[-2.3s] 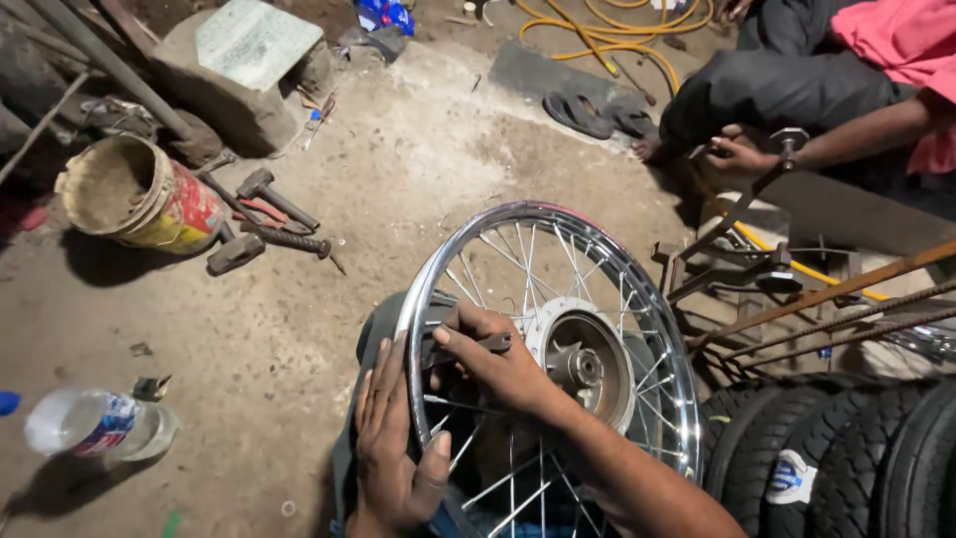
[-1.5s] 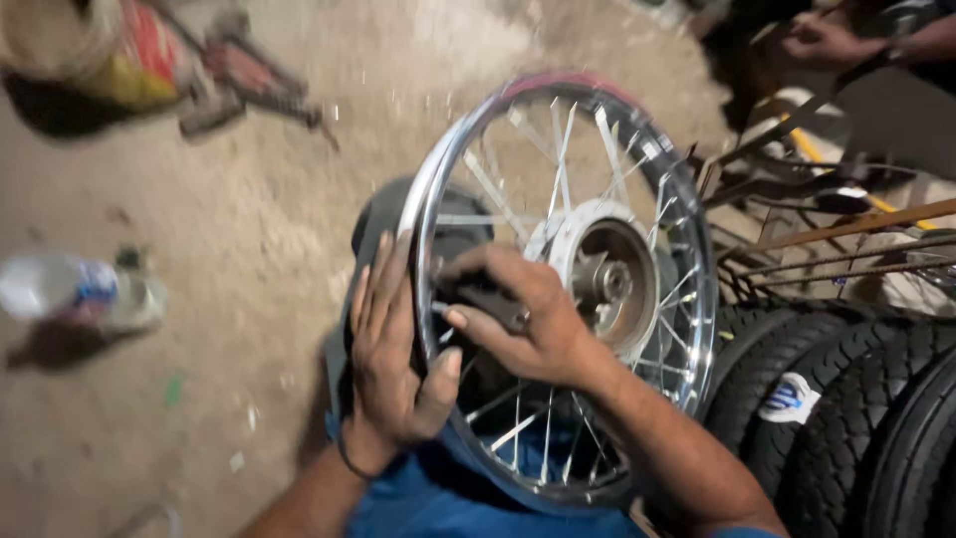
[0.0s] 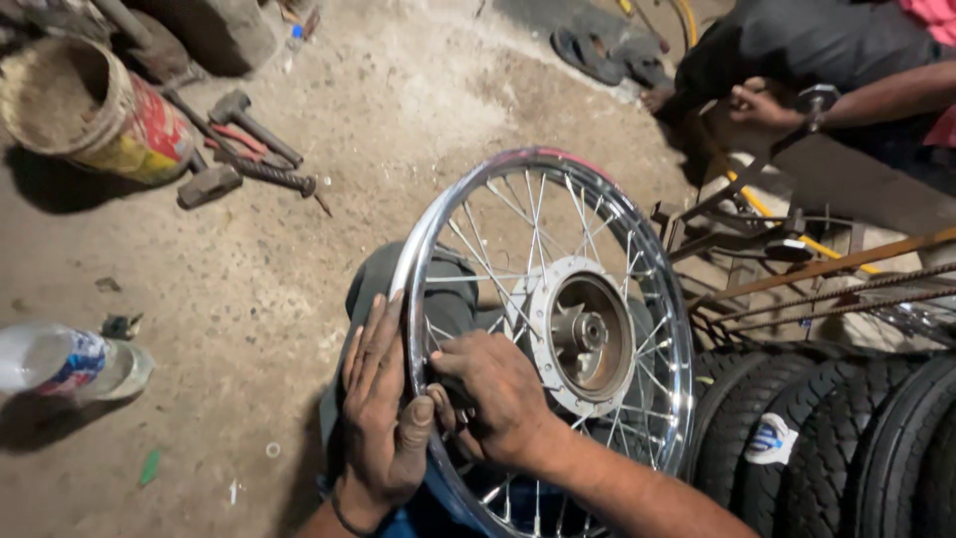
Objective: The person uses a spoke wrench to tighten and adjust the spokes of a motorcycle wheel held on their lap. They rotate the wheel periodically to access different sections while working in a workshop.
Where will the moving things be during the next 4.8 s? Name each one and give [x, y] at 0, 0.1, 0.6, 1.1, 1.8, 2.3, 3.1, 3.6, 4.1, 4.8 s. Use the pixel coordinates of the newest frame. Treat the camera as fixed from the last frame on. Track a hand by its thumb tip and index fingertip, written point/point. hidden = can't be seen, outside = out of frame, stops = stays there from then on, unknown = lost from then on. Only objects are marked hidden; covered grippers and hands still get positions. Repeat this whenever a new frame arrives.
chrome spoked motorcycle wheel: [547, 347] [551, 343] [567, 333] [571, 324] [569, 333] [565, 321] [559, 322] [561, 321] [565, 322] [557, 309]
dark metal spoke wrench: [453, 392] [460, 372] [518, 335] [487, 383] [460, 287] [484, 393] [677, 286] [664, 309] [707, 302] [519, 331]
left hand: [422, 400]/[401, 311] [435, 391]/[404, 303] [472, 419]/[405, 319] [453, 426]/[402, 321] [437, 412]/[401, 325] [437, 399]/[404, 317] [493, 433]/[407, 330] [446, 390]/[395, 269] [464, 370]/[414, 274] [480, 390]/[424, 285]
right hand: [444, 396]/[446, 365] [447, 370]/[450, 348] [504, 332]/[502, 330] [471, 370]/[470, 359] [458, 268]/[452, 290] [463, 379]/[462, 364] [669, 290]/[668, 278] [658, 313]/[658, 303] [701, 292]/[695, 281] [539, 322]/[510, 319]

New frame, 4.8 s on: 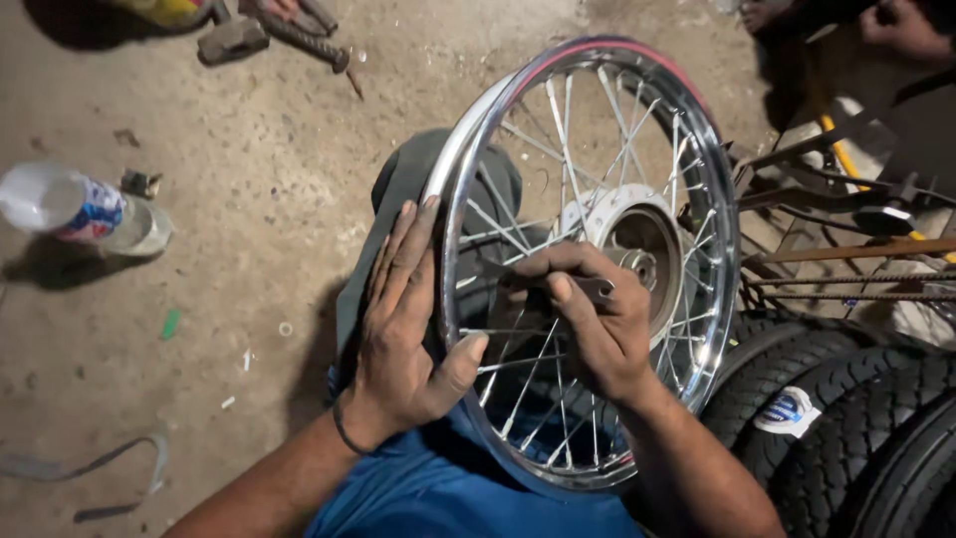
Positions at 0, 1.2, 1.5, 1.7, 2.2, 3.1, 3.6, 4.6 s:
chrome spoked motorcycle wheel: [586, 266] [581, 288] [584, 286] [586, 280] [591, 280] [597, 292] [599, 280] [596, 281]
dark metal spoke wrench: [538, 279] [491, 281] [496, 279] [485, 317] [504, 273] [602, 274] [542, 240] [485, 267]
left hand: [485, 337]/[444, 213] [474, 339]/[438, 226] [472, 339]/[441, 229] [475, 335]/[443, 225] [480, 333]/[445, 230] [467, 335]/[431, 228] [465, 328]/[433, 220] [463, 330]/[433, 220]
right hand: [562, 274]/[531, 264] [498, 306]/[495, 279] [500, 299]/[493, 277] [496, 319]/[494, 291] [507, 291]/[499, 273] [566, 262]/[573, 251] [520, 227]/[514, 229] [494, 291]/[495, 273]

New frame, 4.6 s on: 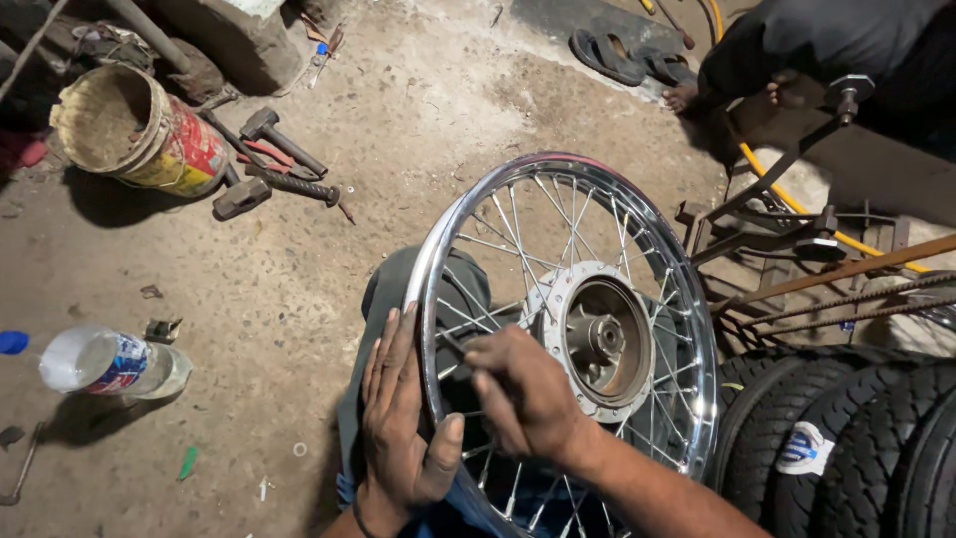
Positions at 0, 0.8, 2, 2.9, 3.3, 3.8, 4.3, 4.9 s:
chrome spoked motorcycle wheel: [565, 353] [567, 354] [565, 361] [560, 356] [557, 356] [543, 344] [546, 351] [549, 352]
dark metal spoke wrench: [468, 356] [465, 304] [467, 368] [661, 338] [675, 367] [546, 339] [501, 326] [462, 348]
left hand: [454, 416]/[417, 323] [450, 421]/[414, 326] [451, 420]/[416, 330] [476, 462]/[409, 365] [434, 413]/[395, 314] [456, 415]/[417, 313] [458, 408]/[415, 305] [439, 411]/[414, 306]
right hand: [479, 377]/[477, 360] [474, 268]/[467, 286] [464, 376]/[452, 342] [652, 340]/[653, 325] [657, 354]/[665, 339] [530, 343]/[519, 331] [487, 330]/[481, 321] [467, 383]/[462, 353]

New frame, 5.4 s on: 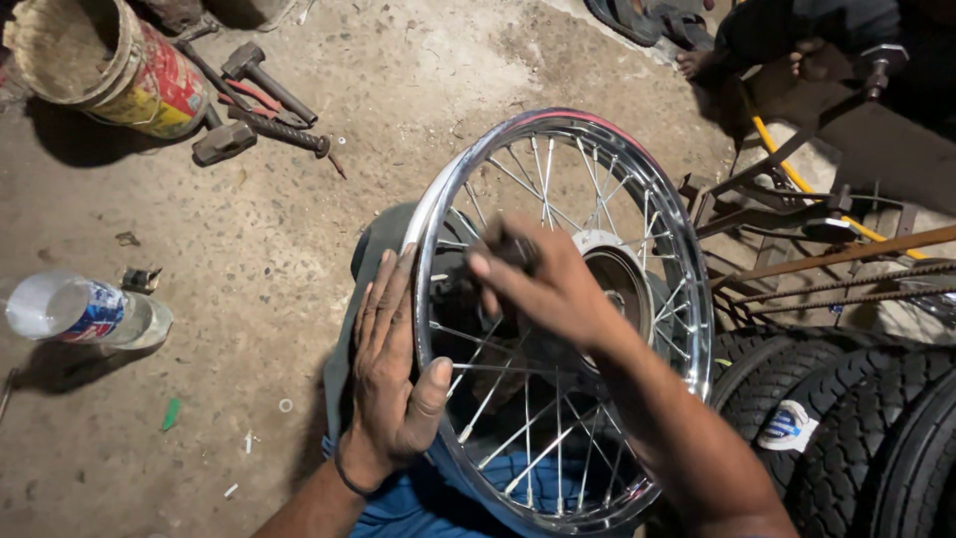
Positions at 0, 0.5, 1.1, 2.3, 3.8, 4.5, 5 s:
dark metal spoke wrench: [490, 262] [483, 248] [487, 257] [519, 320] [480, 331] [486, 341] [468, 298]
left hand: [445, 362]/[414, 262] [442, 365]/[412, 267] [437, 365]/[410, 268] [457, 420]/[399, 315] [464, 422]/[399, 319] [439, 414]/[401, 319] [438, 417]/[403, 322]
right hand: [473, 265]/[477, 266] [479, 239]/[475, 256] [472, 258]/[474, 259] [515, 326]/[507, 323] [470, 327]/[467, 321] [478, 343]/[475, 339] [481, 275]/[471, 280]

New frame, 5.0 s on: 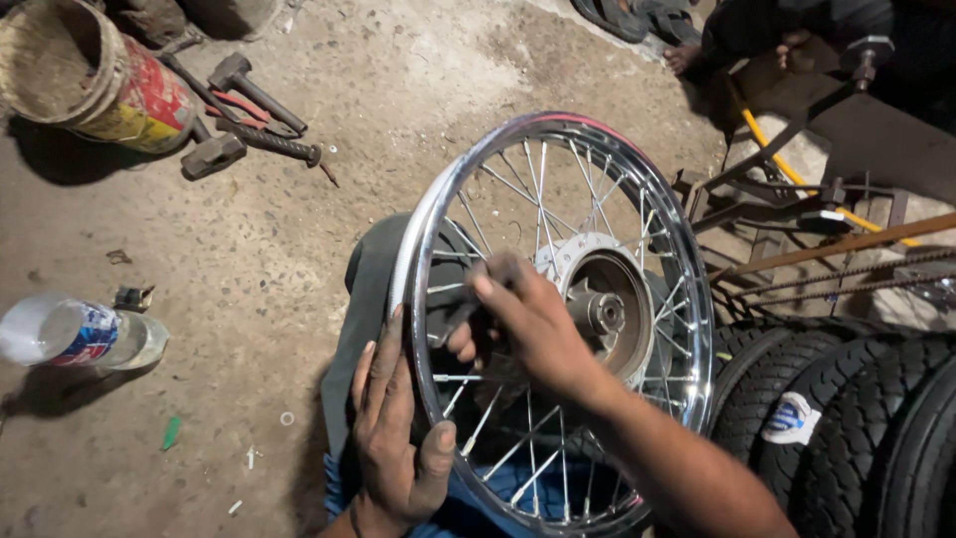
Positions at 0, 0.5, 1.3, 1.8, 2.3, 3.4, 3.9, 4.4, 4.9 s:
chrome spoked motorcycle wheel: [557, 326] [558, 326] [550, 318] [556, 320] [558, 312] [536, 290] [552, 308] stops
dark metal spoke wrench: [471, 303] [470, 290] [466, 374] [476, 362] [498, 299] [484, 264] [472, 260] [463, 295] [483, 312]
left hand: [446, 425]/[407, 330] [451, 421]/[412, 328] [454, 448]/[406, 345] [488, 466]/[403, 338] [458, 385]/[404, 273] [462, 391]/[404, 277] [459, 388]/[407, 278] [445, 397]/[400, 273] [459, 408]/[397, 279]
right hand: [482, 280]/[472, 285] [474, 293]/[471, 281] [475, 397]/[477, 376] [484, 380]/[480, 361] [500, 300]/[490, 286] [508, 229]/[482, 249] [488, 233]/[475, 243] [436, 302]/[447, 280] [473, 301]/[473, 293]

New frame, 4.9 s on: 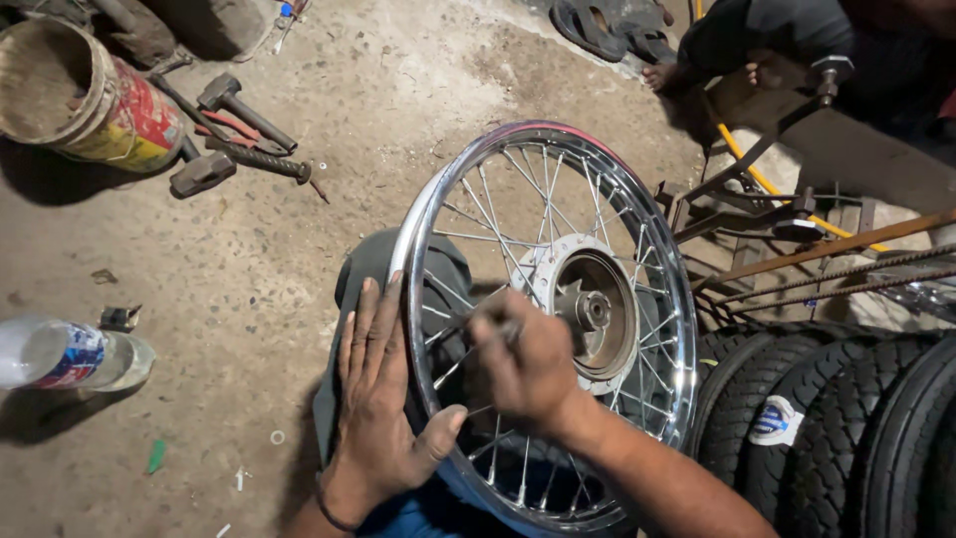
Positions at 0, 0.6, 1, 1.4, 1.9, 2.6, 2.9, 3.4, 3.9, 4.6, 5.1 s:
chrome spoked motorcycle wheel: [548, 326] [546, 320] [536, 328] [530, 329] [527, 302] [530, 300] [546, 306] [547, 302] [549, 309] [542, 306] [539, 300]
dark metal spoke wrench: [481, 326] [465, 375] [493, 337] [471, 322] [492, 284] [470, 292] [447, 223] [458, 300] [458, 314] [463, 229] [480, 285]
left hand: [462, 416]/[401, 297] [456, 416]/[404, 296] [495, 436]/[398, 315] [449, 414]/[369, 282] [450, 401]/[387, 269] [458, 385]/[391, 266] [462, 382]/[404, 260] stops
right hand: [473, 316]/[471, 309] [441, 353]/[446, 333] [484, 321]/[478, 312] [472, 317]/[464, 303] [500, 276]/[492, 273] [472, 281]/[469, 274] [448, 202]/[450, 218] [458, 335]/[460, 301] [467, 354]/[457, 299] [459, 217]/[463, 188] [480, 288]/[494, 287]

